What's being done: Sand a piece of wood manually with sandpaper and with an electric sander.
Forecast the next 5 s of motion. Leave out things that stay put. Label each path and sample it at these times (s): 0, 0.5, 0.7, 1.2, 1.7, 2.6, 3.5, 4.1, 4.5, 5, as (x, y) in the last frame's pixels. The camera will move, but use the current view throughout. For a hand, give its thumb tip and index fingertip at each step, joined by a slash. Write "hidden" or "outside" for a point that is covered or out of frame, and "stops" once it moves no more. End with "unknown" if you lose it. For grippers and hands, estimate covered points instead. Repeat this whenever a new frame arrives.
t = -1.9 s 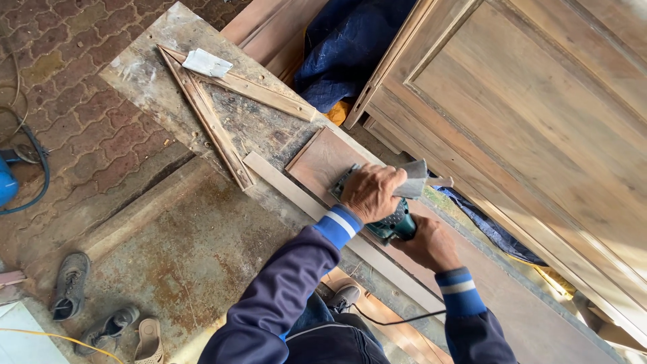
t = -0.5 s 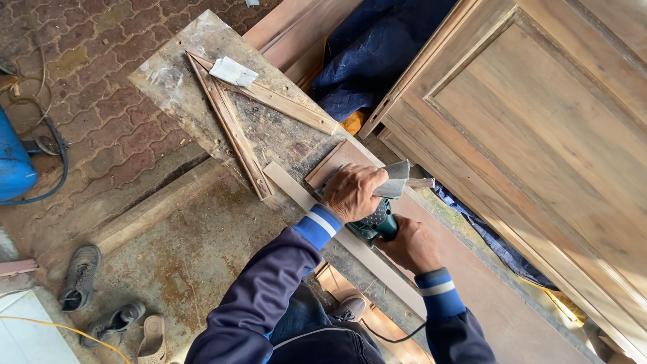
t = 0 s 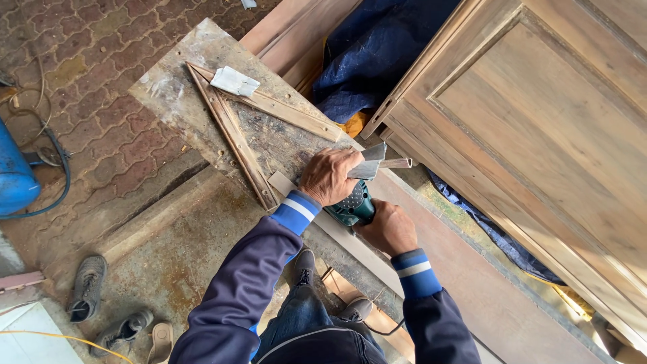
teal electric sander: (349, 202) (378, 226) (408, 251) (462, 271) (457, 244) (382, 173) (354, 206) (437, 252) (477, 275) (460, 231)
blue-grey sandpaper sheet: (368, 163) (405, 189) (444, 219) (520, 256) (513, 217) (404, 130) (375, 166) (484, 227) (536, 260) (508, 199)
folded brown sandpaper: (396, 163) (433, 193) (474, 224) (552, 269) (542, 226) (430, 129) (402, 166) (513, 239) (566, 275) (539, 209)
left hand: (356, 175)/(357, 159) (389, 199)/(391, 191) (425, 227)/(429, 218) (501, 261)/(506, 252) (498, 224)/(498, 210) (394, 141)/(391, 127) (364, 179)/(363, 165) (464, 227)/(470, 223) (516, 261)/(522, 254) (494, 201)/(495, 194)
right hand: (354, 226)/(367, 214) (378, 254)/(393, 240) (408, 279)/(421, 269) (466, 306)/(475, 300) (467, 273)/(475, 271) (388, 199)/(396, 189) (360, 231)/(371, 215) (436, 281)/(448, 273) (477, 306)/(485, 303) (465, 254)/(470, 251)

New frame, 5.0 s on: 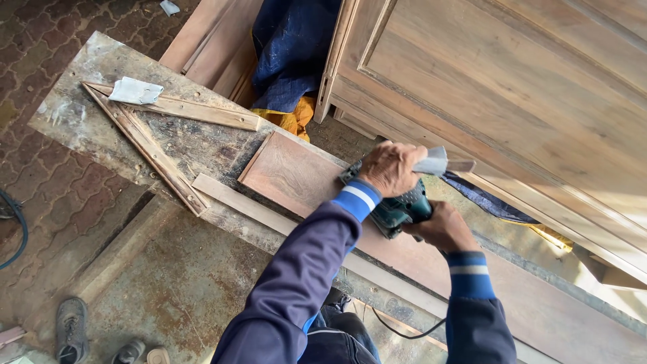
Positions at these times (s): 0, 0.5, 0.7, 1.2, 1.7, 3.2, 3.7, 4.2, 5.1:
teal electric sander: (394, 204) (384, 194) (404, 212) (393, 234) (354, 249) (450, 220) (399, 192) (337, 154) (312, 140)
blue-grey sandpaper sheet: (431, 162) (415, 149) (441, 173) (428, 203) (370, 216) (487, 180) (420, 145) (350, 106) (320, 95)
folded brown sandpaper: (460, 166) (443, 151) (470, 179) (457, 210) (401, 217) (517, 182) (446, 141) (376, 100) (349, 89)
left hand: (418, 167)/(417, 159) (407, 159)/(401, 148) (427, 177)/(428, 169) (409, 207)/(413, 203) (358, 228)/(360, 218) (475, 189)/(474, 178) (412, 155)/(406, 145) (346, 114)/(337, 109) (323, 104)/(315, 96)
right hand: (404, 226)/(411, 221) (390, 219)/(398, 212) (407, 239)/(415, 235) (398, 264)/(406, 252) (356, 276)/(370, 261) (462, 244)/(470, 239) (416, 214)/(417, 199) (352, 178)/(359, 165) (327, 164)/(331, 154)

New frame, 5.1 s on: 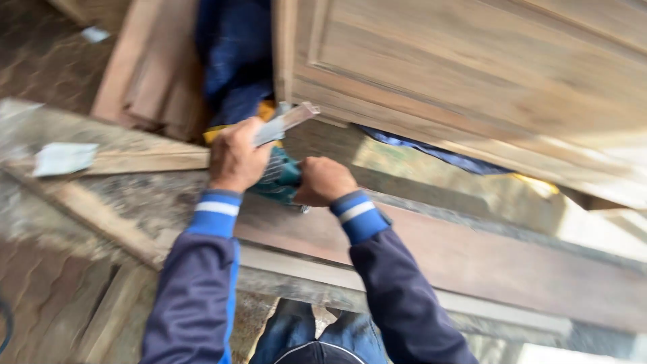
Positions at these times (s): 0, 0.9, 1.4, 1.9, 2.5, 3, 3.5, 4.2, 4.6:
teal electric sander: (275, 176) (538, 267) (574, 280) (497, 264) (450, 272) (534, 303) (595, 314) (516, 314) (455, 308)
blue-grey sandpaper sheet: (269, 128) (581, 230) (637, 251) (529, 227) (471, 230) (574, 272) outside (549, 290) (463, 276)
folded brown sandpaper: (299, 114) (615, 234) outside (562, 226) (502, 224) (609, 272) outside (583, 285) (493, 266)
left hand: (275, 137)/(264, 131) (564, 239)/(565, 231) (620, 260)/(620, 250) (512, 238)/(512, 232) (460, 241)/(458, 234) (555, 280)/(556, 274) outside/(646, 307) (536, 301)/(537, 297) (456, 290)/(453, 286)
right hand: (297, 195)/(300, 181) (551, 290)/(552, 277) (594, 305)/(602, 294) (510, 286)/(511, 267) (466, 296)/(466, 275) (543, 326)/(545, 308) (610, 346)/(614, 331) (534, 338)/(535, 317) (468, 328)/(472, 309)

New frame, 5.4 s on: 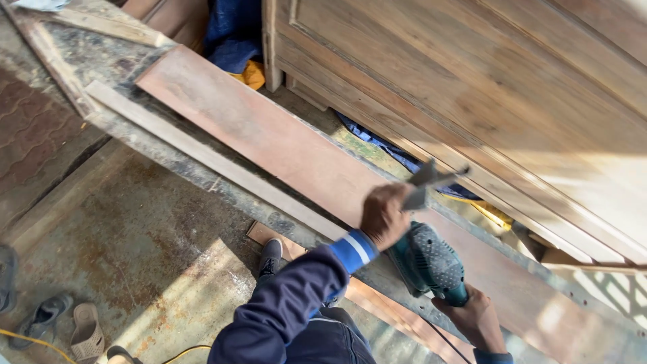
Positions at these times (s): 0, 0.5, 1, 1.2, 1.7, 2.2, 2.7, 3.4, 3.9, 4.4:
teal electric sander: (430, 263) (487, 288) (453, 234) (433, 198) (480, 221) (505, 242) (430, 209) (481, 240) (517, 286) (456, 273)
blue-grey sandpaper sheet: (420, 186) (378, 163) (373, 162) (339, 146) (367, 156) (444, 172) (436, 157) (506, 205) (564, 268) (469, 242)
folded brown sandpaper: (450, 176) (398, 162) (394, 158) (356, 131) (391, 144) (476, 174) (467, 150) (536, 209) (598, 277) (499, 244)
wide reddish wooden plank: (359, 197) (343, 194) (347, 200) (353, 202) stops
left hand: (406, 203)/(413, 191) (369, 175)/(371, 163) (366, 174)/(366, 168) (346, 153)/(343, 157) (359, 168)/(364, 156) (429, 186)/(443, 169) (424, 177)/(432, 153) (487, 213)/(499, 198) (548, 270)/(553, 262) (450, 248)/(454, 241)
right hand: (436, 301)/(448, 295) (484, 336)/(494, 336) (453, 281)/(459, 278) (432, 238)/(442, 237) (475, 259)/(482, 264) (499, 282)/(507, 286) (424, 235)/(432, 234) (465, 263)/(471, 263) (504, 322)/(511, 323) (442, 300)/(450, 288)

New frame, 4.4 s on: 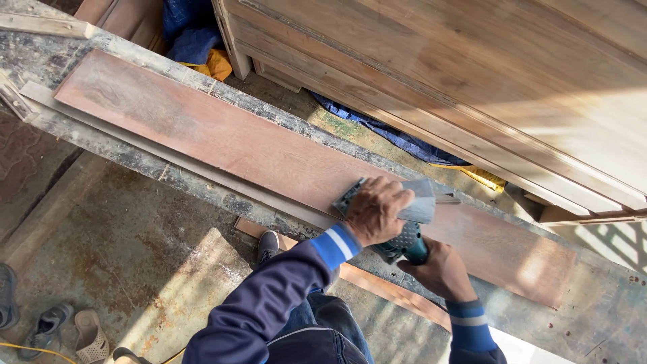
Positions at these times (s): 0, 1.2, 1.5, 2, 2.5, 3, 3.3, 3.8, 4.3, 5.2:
teal electric sander: (392, 233) (520, 244) (585, 279) (624, 319) (596, 298) stops
blue-grey sandpaper sheet: (417, 201) (307, 187) (300, 187) (306, 183) (333, 217) (298, 236) (188, 137) (194, 119) stops
folded brown sandpaper: (447, 199) (332, 182) (324, 180) (329, 176) (351, 198) (320, 243) (345, 200) (345, 205) (387, 203) (418, 211)
left hand: (399, 210)/(402, 202) (300, 205)/(309, 184) (294, 205)/(304, 185) (301, 201)/(310, 181) (339, 214)/(342, 215) (293, 233)/(295, 230) (185, 147)/(194, 124) (199, 153)/(212, 119) (195, 149)/(206, 123) (194, 153)/(206, 128)
right hand: (400, 265)/(410, 252) (516, 283)/(523, 282) (572, 315)/(583, 321) (610, 347)/(617, 358) (493, 271)/(516, 258) (328, 255)/(325, 241) (342, 214)/(345, 202) (325, 211)/(336, 198) (370, 207)/(383, 199) (406, 213)/(422, 210)

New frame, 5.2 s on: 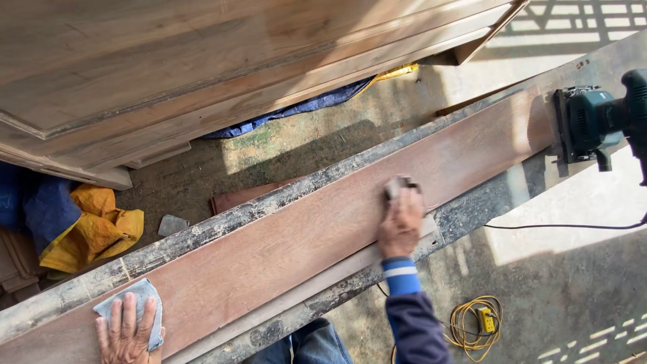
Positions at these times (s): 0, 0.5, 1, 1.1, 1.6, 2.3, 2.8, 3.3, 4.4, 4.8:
blue-grey sandpaper sheet: (131, 313) (133, 313) (132, 313) (131, 313) (136, 309) (139, 309) (138, 308) (132, 310) (328, 223) (396, 177)
folded brown sandpaper: (401, 190) (393, 163) (396, 162) (366, 173) (382, 174) (263, 270) (287, 274) (374, 232) (442, 151) (441, 151)
left hand: (164, 332)/(151, 303) (167, 330)/(154, 304) (168, 331)/(153, 302) (165, 333)/(153, 302) (167, 336)/(154, 294) (173, 333)/(157, 291) (163, 333)/(154, 294) (162, 333)/(151, 291) (331, 247)/(345, 213) (394, 204)/(410, 170)
right hand: (393, 200)/(404, 186) (376, 176)/(383, 161) (379, 176)/(380, 161) (364, 183)/(366, 173) (372, 184)/(378, 172) (259, 281)/(261, 265) (280, 284)/(288, 268) (359, 241)/(369, 227) (433, 163)/(436, 148) (431, 164)/(436, 148)

